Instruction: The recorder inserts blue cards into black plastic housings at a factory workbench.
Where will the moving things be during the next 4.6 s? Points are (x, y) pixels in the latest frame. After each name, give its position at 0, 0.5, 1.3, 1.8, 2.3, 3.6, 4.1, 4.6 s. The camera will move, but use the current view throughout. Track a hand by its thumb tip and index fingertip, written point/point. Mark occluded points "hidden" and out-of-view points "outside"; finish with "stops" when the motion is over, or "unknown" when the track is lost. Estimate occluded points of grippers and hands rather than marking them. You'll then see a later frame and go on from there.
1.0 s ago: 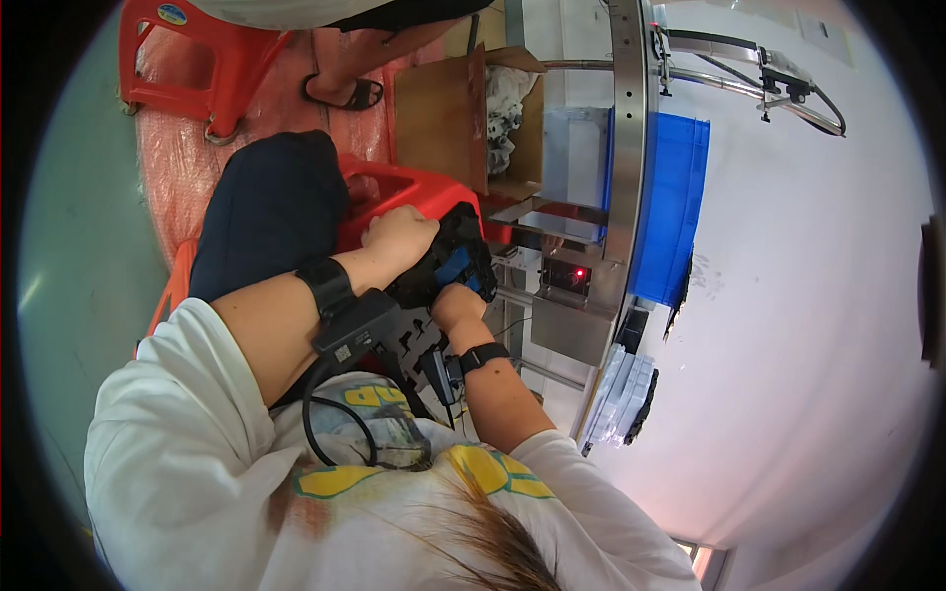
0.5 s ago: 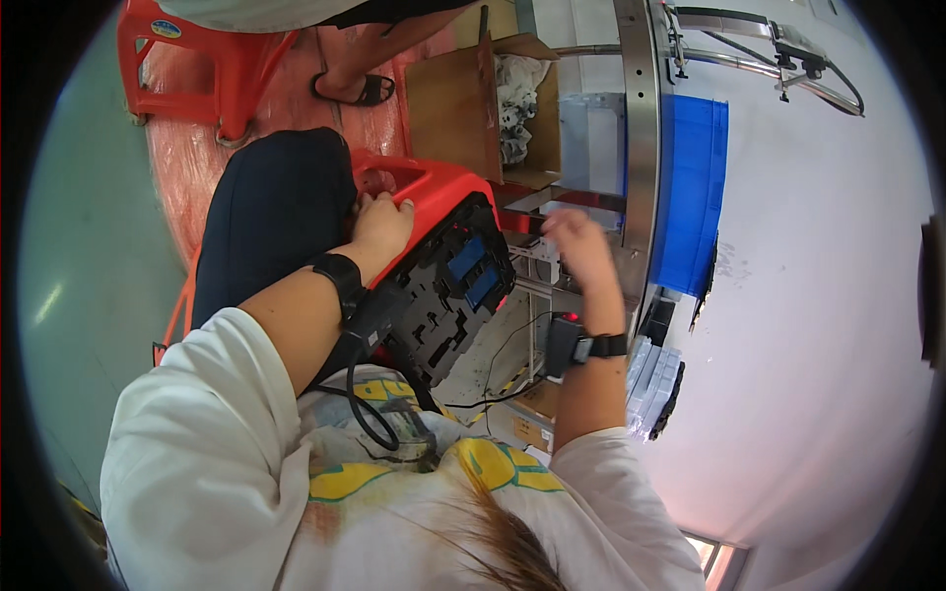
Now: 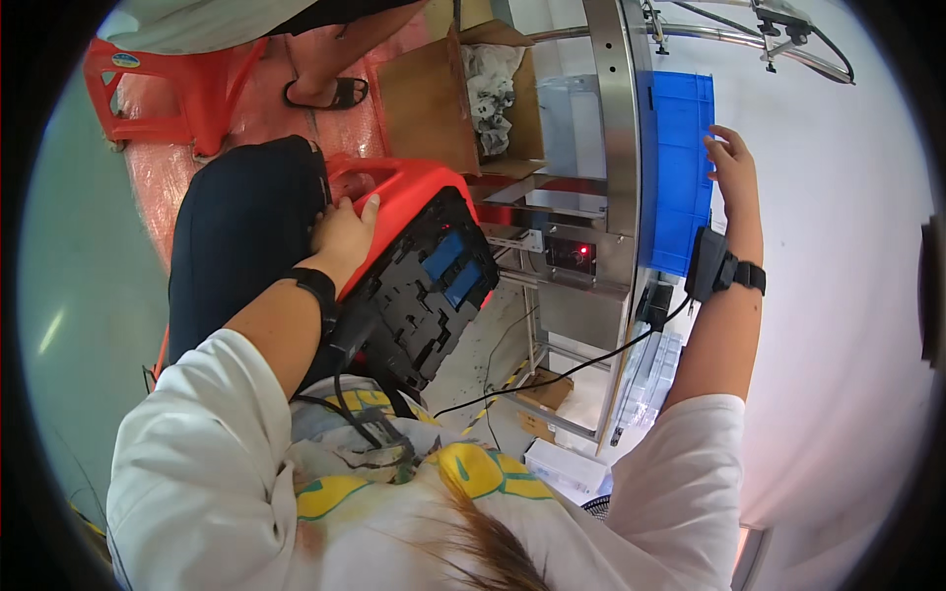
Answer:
blue rectangular card: hidden hidden (675, 220) (420, 314) (400, 300) (397, 319) stops
right hand: (704, 135)/(707, 128) (676, 151)/(680, 167) (684, 215)/(672, 224) (422, 301)/(414, 310) (407, 291)/(435, 269) (415, 304)/(421, 292) (412, 319)/(428, 290) (644, 169)/(680, 153)

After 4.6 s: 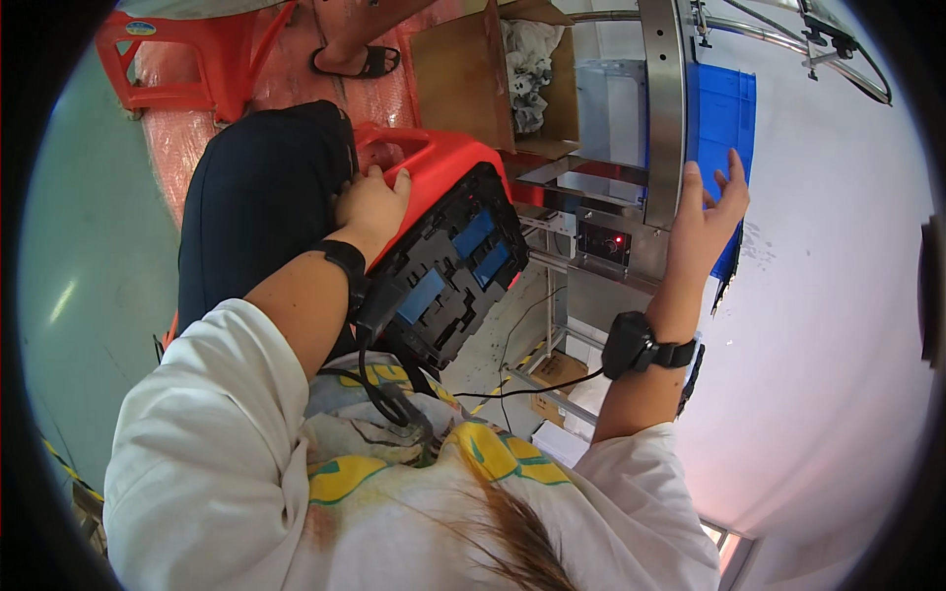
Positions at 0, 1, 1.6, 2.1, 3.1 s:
blue rectangular card: hidden hidden (710, 278) (418, 293) (448, 314)
left hand: (403, 175)/(375, 175) (388, 176)/(362, 180) (374, 148)/(345, 164) (644, 144)/(580, 129) (482, 137)/(477, 138)
right hand: (691, 164)/(726, 151) (698, 160)/(704, 163) (698, 261)/(704, 258) (425, 286)/(435, 269) (444, 323)/(460, 302)

